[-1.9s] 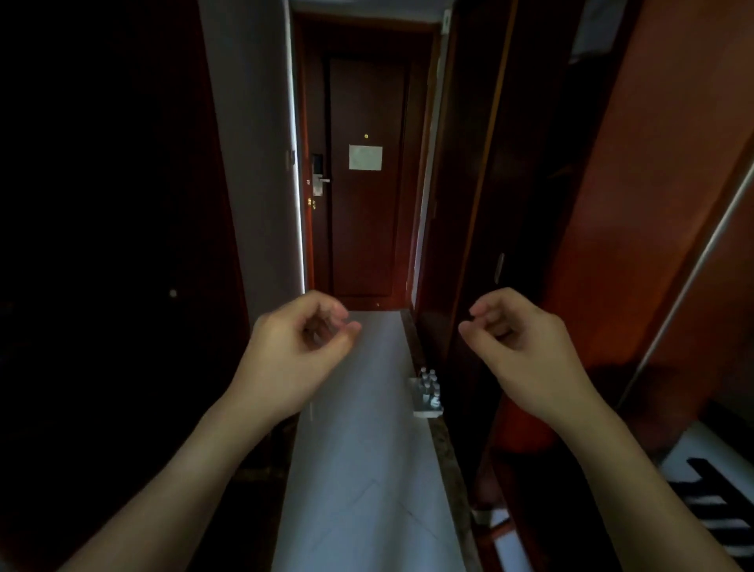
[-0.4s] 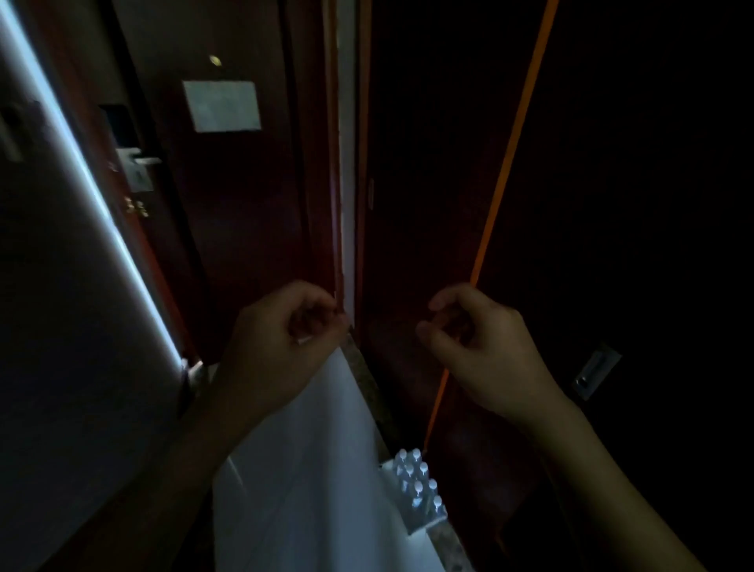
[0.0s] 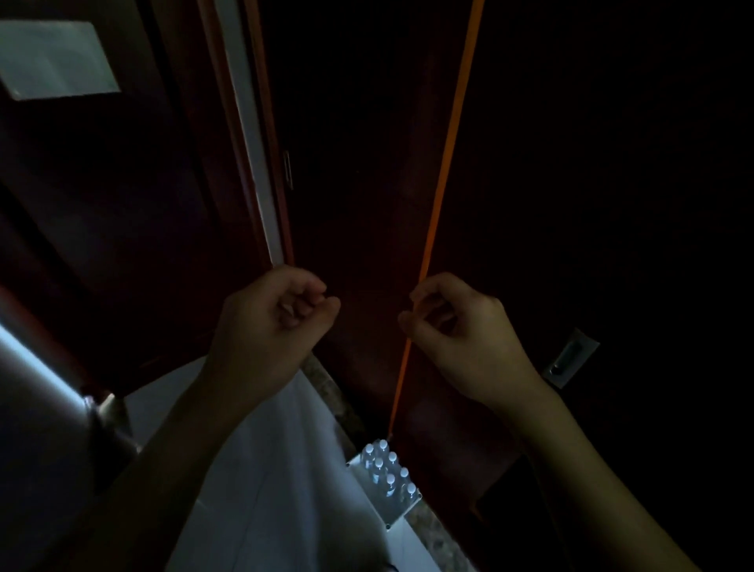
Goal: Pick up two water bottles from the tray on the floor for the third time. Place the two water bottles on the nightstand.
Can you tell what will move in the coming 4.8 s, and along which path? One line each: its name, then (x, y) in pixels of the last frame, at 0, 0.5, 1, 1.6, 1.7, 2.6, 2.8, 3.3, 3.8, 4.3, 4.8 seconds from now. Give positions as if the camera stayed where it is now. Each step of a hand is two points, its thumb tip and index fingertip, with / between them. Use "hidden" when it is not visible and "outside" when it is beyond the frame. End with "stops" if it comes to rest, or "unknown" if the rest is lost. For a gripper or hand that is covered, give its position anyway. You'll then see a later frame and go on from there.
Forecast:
clear water bottle with white cap: (377, 471) (377, 471) (377, 471) (377, 471) (377, 472) (409, 391) (432, 329) (465, 158) (668, 210) hidden hidden
clear water bottle with white cap: (390, 486) (390, 486) (390, 486) (390, 486) (388, 485) (427, 408) (457, 345) (514, 173) outside hidden hidden
left hand: (332, 303)/(330, 292) (370, 303)/(366, 297) (382, 384)/(383, 380) (379, 476)/(383, 457) (379, 478)/(383, 460) (413, 400)/(417, 380) (437, 333)/(439, 318) (481, 153)/(492, 129) (743, 204)/outside unknown
right hand: (402, 314)/(410, 300) (411, 296)/(413, 290) (391, 396)/(399, 392) (379, 481)/(394, 474) (377, 484)/(393, 477) (416, 403)/(431, 400) (443, 344)/(462, 333) (491, 161)/(526, 130) (718, 241)/outside unknown

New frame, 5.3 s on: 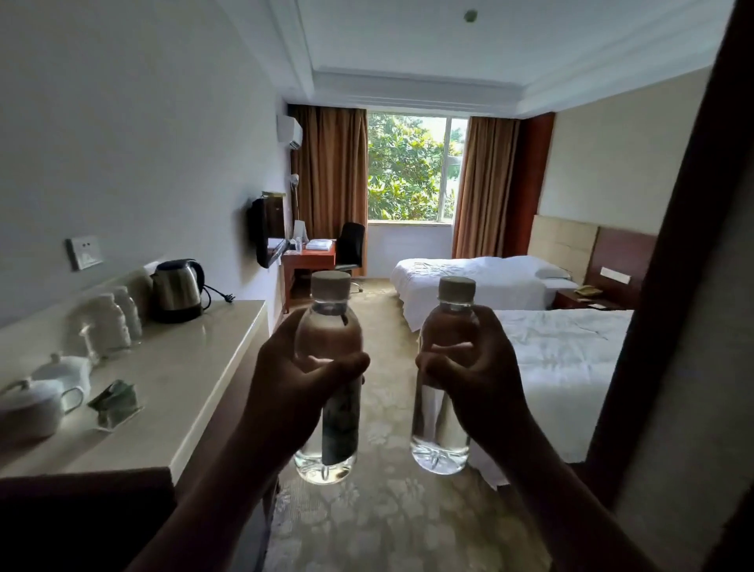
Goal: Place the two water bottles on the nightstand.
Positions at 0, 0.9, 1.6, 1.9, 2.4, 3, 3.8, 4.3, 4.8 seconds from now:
clear water bottle with white cap: (328, 381) (365, 244) (360, 225) (372, 218) (369, 213) (369, 206) (395, 206) (421, 205) (456, 210)
clear water bottle with white cap: (447, 377) (408, 246) (387, 227) (395, 223) (389, 218) (385, 210) (410, 208) (433, 209) (465, 214)
left hand: (367, 362)/(348, 323) (374, 237)/(369, 230) (366, 221)/(364, 217) (377, 216)/(376, 211) (374, 212)/(373, 208) (373, 205)/(372, 203) (399, 205)/(399, 202) (424, 205)/(426, 202) (457, 208)/(461, 208)
right hand: (415, 359)/(436, 315) (397, 240)/(405, 225) (381, 222)/(388, 214) (390, 219)/(395, 213) (385, 215)/(388, 210) (381, 208)/(384, 204) (408, 207)/(410, 203) (432, 209)/(436, 205) (465, 213)/(470, 211)

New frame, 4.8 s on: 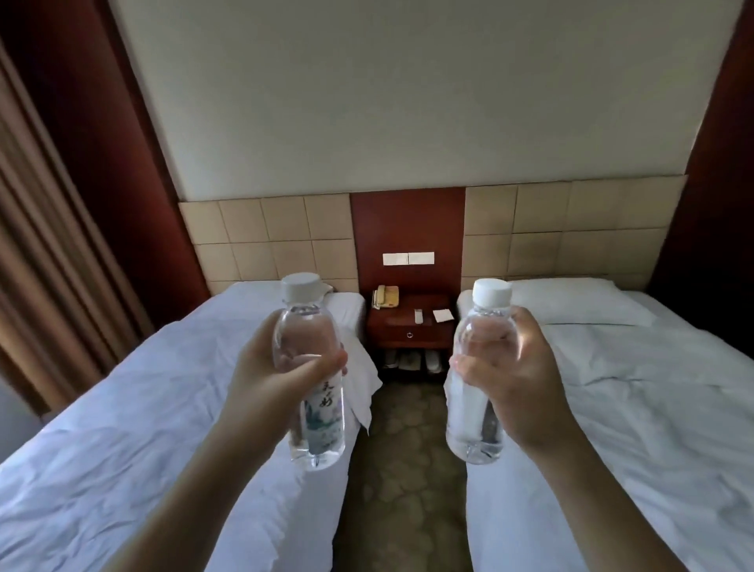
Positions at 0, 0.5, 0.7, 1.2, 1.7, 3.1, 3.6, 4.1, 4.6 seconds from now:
clear water bottle with white cap: (310, 375) (328, 252) (327, 223) (368, 202) (392, 190) (413, 285) (412, 295) (415, 289) (415, 289)
clear water bottle with white cap: (482, 373) (403, 257) (390, 225) (409, 202) (418, 189) (425, 285) (427, 294) (426, 289) (426, 288)
left hand: (343, 361)/(330, 328) (343, 249)/(339, 234) (340, 218)/(338, 209) (378, 200)/(375, 193) (400, 190)/(396, 185) (417, 287)/(414, 282) (415, 299)/(413, 294) stops
right hand: (455, 361)/(473, 322) (390, 253)/(401, 236) (380, 222)/(392, 207) (403, 202)/(411, 192) (413, 189)/(418, 183) (419, 288)/(425, 280) (421, 298)/(425, 294) stops

